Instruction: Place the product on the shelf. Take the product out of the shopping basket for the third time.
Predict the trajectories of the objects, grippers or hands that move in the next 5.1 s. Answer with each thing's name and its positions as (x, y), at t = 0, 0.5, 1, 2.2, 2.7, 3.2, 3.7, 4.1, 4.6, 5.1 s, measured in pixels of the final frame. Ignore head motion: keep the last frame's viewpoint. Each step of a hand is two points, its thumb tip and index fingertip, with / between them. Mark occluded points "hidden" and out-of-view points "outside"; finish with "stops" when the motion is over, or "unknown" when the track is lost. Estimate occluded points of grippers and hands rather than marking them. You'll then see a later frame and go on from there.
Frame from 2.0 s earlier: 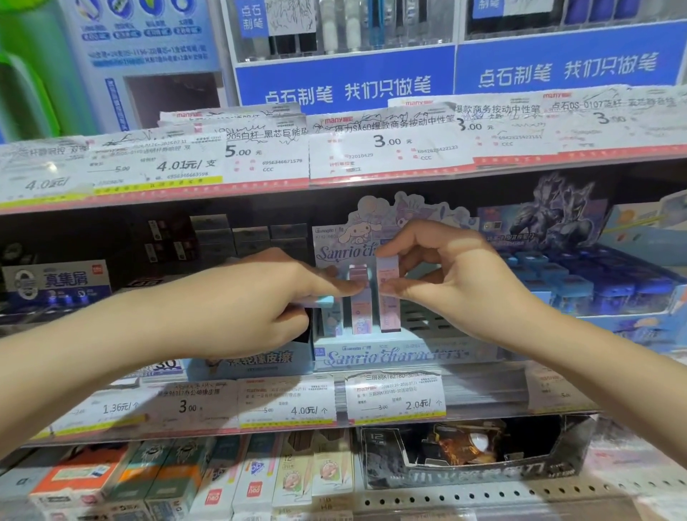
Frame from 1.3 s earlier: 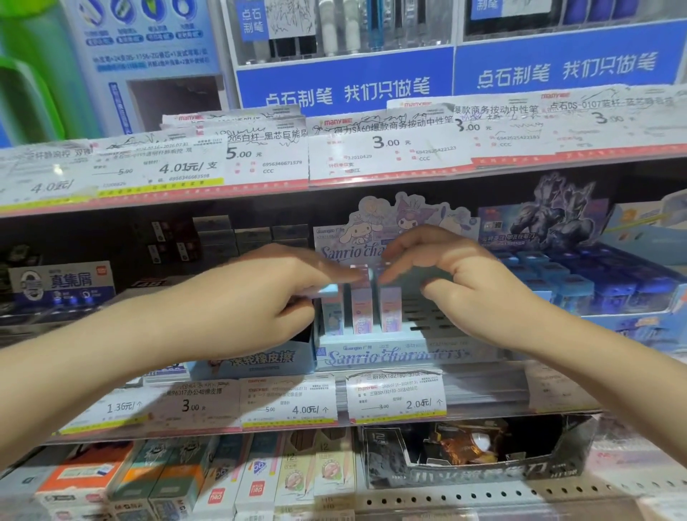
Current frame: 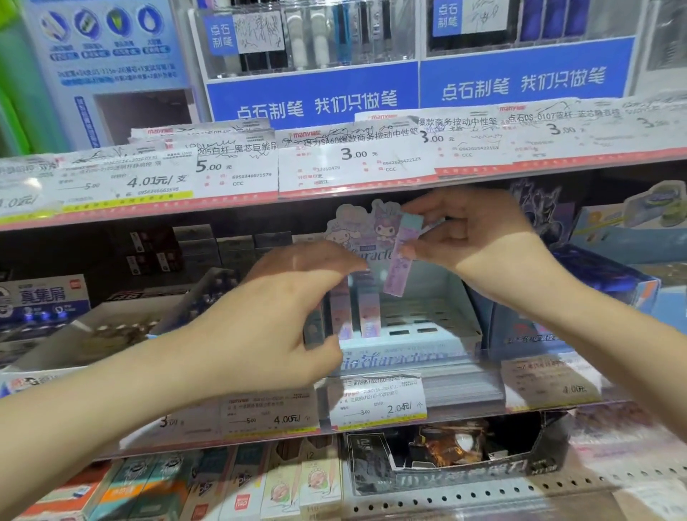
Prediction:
purple eraser with teal tip: (403, 255) (392, 275) (387, 285) (434, 326) hidden hidden hidden hidden hidden hidden
left hand: (344, 329)/(357, 278) (350, 310)/(360, 293) unknown
right hand: (398, 252)/(404, 215) (396, 260)/(382, 248) (407, 260)/(368, 260) (506, 513)/(494, 505) outside outside outside outside outside outside

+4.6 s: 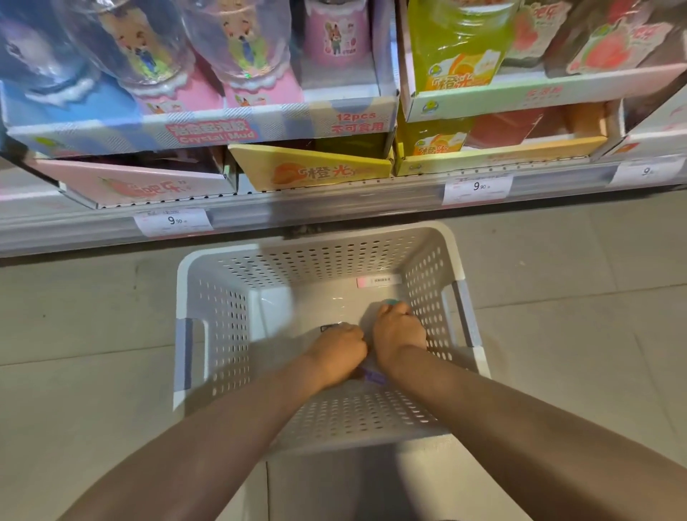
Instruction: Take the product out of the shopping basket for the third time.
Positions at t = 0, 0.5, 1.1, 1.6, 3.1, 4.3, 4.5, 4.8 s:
blue eraser with pink tip: (377, 281) (377, 281) (377, 281) (353, 293) (365, 329) (369, 363) (371, 373) hidden
purple eraser with teal tip: (371, 375) hidden hidden hidden (314, 331) (296, 312) (276, 296) hidden
purple eraser with teal tip: (393, 304) (392, 303) (391, 308) (371, 309) (357, 341) (351, 318) (351, 296) (333, 209)
blue eraser with pink tip: hidden hidden hidden hidden (370, 318) (354, 306) (355, 281) (349, 166)
left hand: (366, 371)/(358, 354) (338, 327)/(344, 321) (340, 313)/(359, 278) (342, 306)/(358, 286) (308, 339)/(315, 330) (298, 322)/(292, 330) (287, 302)/(291, 321) (135, 231)/(95, 320)
right hand: (390, 326)/(396, 301) (389, 330)/(384, 304) (381, 340)/(376, 304) (378, 340)/(370, 307) (364, 354)/(383, 317) (365, 327)/(363, 308) (345, 310)/(351, 292) (296, 251)/(296, 218)

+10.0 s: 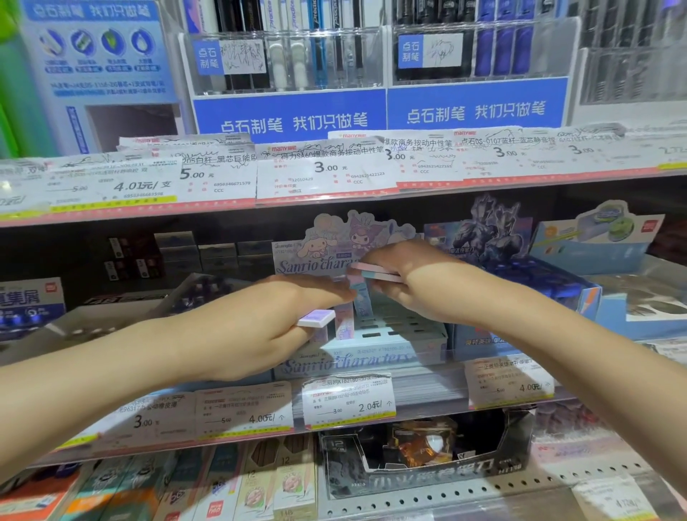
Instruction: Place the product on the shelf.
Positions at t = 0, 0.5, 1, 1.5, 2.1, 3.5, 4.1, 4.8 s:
purple eraser with teal tip: (317, 318) (318, 313) (341, 327) (356, 312) (388, 282) (363, 295) (450, 303) (376, 307)
purple eraser with teal tip: (378, 276) (389, 275) (387, 292) (424, 295) (411, 246) (382, 264) (408, 236) (401, 264)
blue eraser with pink tip: (372, 267) (380, 265) (378, 264) (418, 265) (402, 227) (374, 253) (405, 220) (401, 225)
left hand: (319, 316)/(364, 282) (314, 316)/(362, 285) (329, 321)/(347, 323) (337, 298)/(334, 278) (333, 305)/(344, 283) (287, 365)/(315, 347) (309, 318)/(354, 279) (375, 339)/(361, 323)
right hand: (375, 275)/(365, 282) (378, 281)/(378, 287) (333, 331)/(357, 332) (368, 339)/(371, 318) (381, 269)/(367, 256) (369, 268)/(355, 267) (371, 255)/(381, 267) (365, 238)/(355, 251)

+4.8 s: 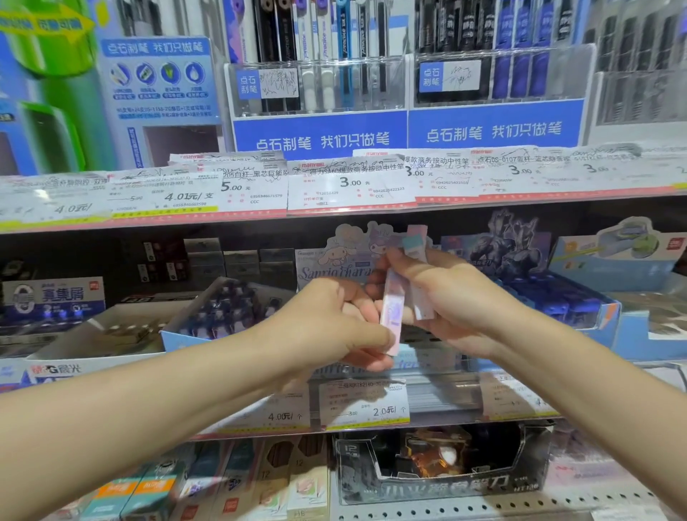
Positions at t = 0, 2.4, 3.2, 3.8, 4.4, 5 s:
purple eraser with teal tip: (418, 274) (404, 274) (406, 333) (388, 336) (388, 301) (388, 311)
blue eraser with pink tip: (419, 236) (404, 259) (392, 285) (401, 288) (410, 279) (405, 292)
left hand: (391, 345)/(377, 329) (339, 355)/(380, 310) (397, 284)/(374, 306) (385, 306)/(368, 311) (338, 357)/(373, 291) (335, 359)/(374, 295)
right hand: (384, 248)/(374, 260) (381, 282)/(400, 298) (359, 286)/(337, 321) (369, 307)/(365, 331) (385, 282)/(380, 260) (388, 295)/(380, 272)

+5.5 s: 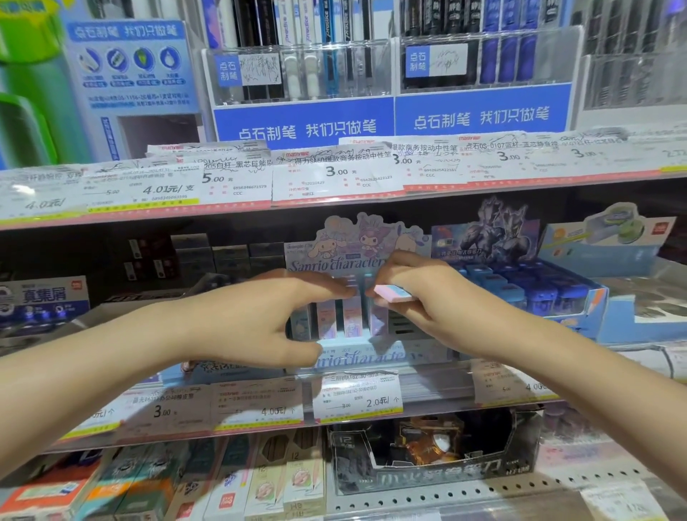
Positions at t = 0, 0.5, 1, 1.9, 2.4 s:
blue eraser with pink tip: (394, 293) (378, 297) (399, 292) (406, 306) (404, 307)
left hand: (327, 347)/(362, 292) (381, 311)/(367, 300) (367, 296)/(368, 273) (331, 338)/(393, 288) (322, 327)/(381, 287)
right hand: (377, 297)/(395, 313) (388, 293)/(365, 263) (390, 292)/(362, 246) (398, 294)/(397, 290) (397, 299)/(395, 295)

